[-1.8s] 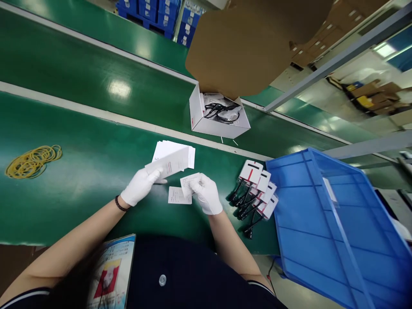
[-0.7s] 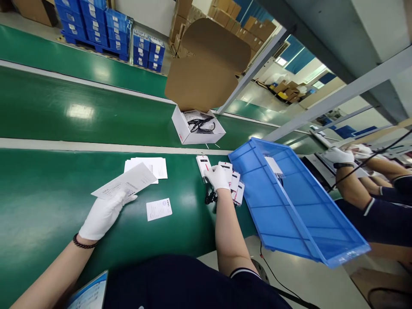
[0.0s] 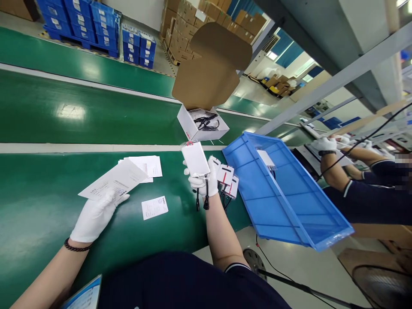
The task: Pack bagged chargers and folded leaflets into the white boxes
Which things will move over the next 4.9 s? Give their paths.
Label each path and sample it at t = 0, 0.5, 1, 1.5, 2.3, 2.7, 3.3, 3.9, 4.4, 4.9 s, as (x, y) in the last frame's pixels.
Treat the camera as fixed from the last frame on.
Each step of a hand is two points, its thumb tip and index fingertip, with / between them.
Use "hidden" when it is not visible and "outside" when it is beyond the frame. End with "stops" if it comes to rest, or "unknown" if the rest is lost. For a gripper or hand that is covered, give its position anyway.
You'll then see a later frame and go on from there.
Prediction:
bagged white charger with black cables: (196, 160) (127, 173) (87, 176) (138, 188) (182, 160) stops
folded white leaflet: (115, 181) (144, 183) (93, 189) (101, 177) (110, 164) (112, 165) (111, 166) (90, 161) (35, 171) outside
small white printed card: (106, 191) hidden hidden hidden (91, 175) (94, 173) (95, 174) (64, 166) (5, 173) hidden
left hand: (116, 188)/(119, 174) (137, 189)/(141, 175) (97, 189)/(106, 174) (145, 206)/(150, 202) (101, 174)/(97, 167) (105, 176)/(101, 169) (105, 176)/(101, 170) (70, 171)/(61, 163) outside outside
right hand: (211, 158)/(185, 163) (141, 197)/(142, 169) (151, 190)/(137, 193) (137, 205)/(127, 191) (179, 164)/(179, 160) (175, 164)/(174, 162) (178, 162)/(177, 160) stops

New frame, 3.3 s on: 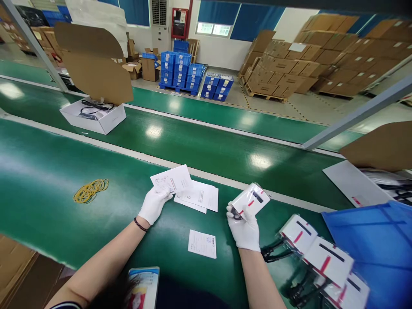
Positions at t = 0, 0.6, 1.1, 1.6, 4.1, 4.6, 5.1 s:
bagged white charger with black cables: (250, 202) (248, 203) (249, 202) (250, 202) (163, 131) (171, 141) (182, 142)
folded white leaflet: (172, 180) (160, 171) (132, 167) (129, 114) (212, 139) stops
small white printed card: (164, 185) (149, 172) (123, 165) hidden hidden hidden hidden
left hand: (170, 189)/(168, 183) (151, 176)/(148, 169) (119, 169)/(114, 164) (133, 121)/(129, 120) (181, 145)/(173, 136) unknown
right hand: (243, 205)/(240, 200) (241, 205)/(241, 198) (241, 203)/(240, 199) (241, 204)/(240, 200) (165, 125)/(165, 127) (171, 135)/(173, 137) (183, 145)/(183, 143)

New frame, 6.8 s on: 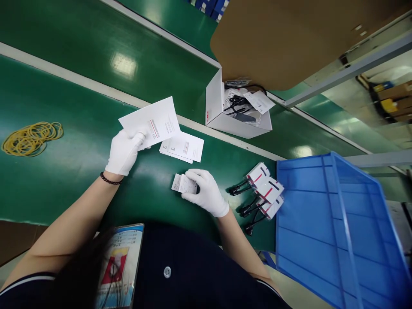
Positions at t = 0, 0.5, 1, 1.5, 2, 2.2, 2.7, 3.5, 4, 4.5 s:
bagged white charger with black cables: (258, 175) (258, 175) (258, 175) (258, 175) (258, 175) (258, 175) (266, 171) (254, 160) (177, 127) (198, 194)
folded white leaflet: (151, 123) (186, 155) (183, 150) (182, 151) (171, 139) (168, 141) (170, 145) (167, 141) (175, 127) hidden
small white printed card: (187, 184) (198, 172) (185, 169) (182, 172) (174, 156) (163, 158) (160, 154) (155, 149) (163, 143) hidden
small white printed card: hidden hidden hidden hidden (184, 160) (194, 151) (205, 184) (205, 184) (205, 184) hidden
left hand: (145, 131)/(145, 127) (177, 161)/(178, 156) (184, 169)/(184, 164) (182, 171)/(182, 163) (171, 154)/(171, 146) (171, 152)/(175, 153) (176, 158)/(173, 152) (174, 157)/(176, 149) (191, 146)/(193, 136) unknown
right hand: (183, 194)/(184, 176) (203, 163)/(201, 169) (193, 161)/(190, 161) (189, 163)/(186, 165) (189, 168)/(189, 163) (195, 159)/(191, 165) (251, 161)/(265, 166) (274, 169)/(238, 160) (197, 174)/(198, 160) (224, 177)/(202, 159)

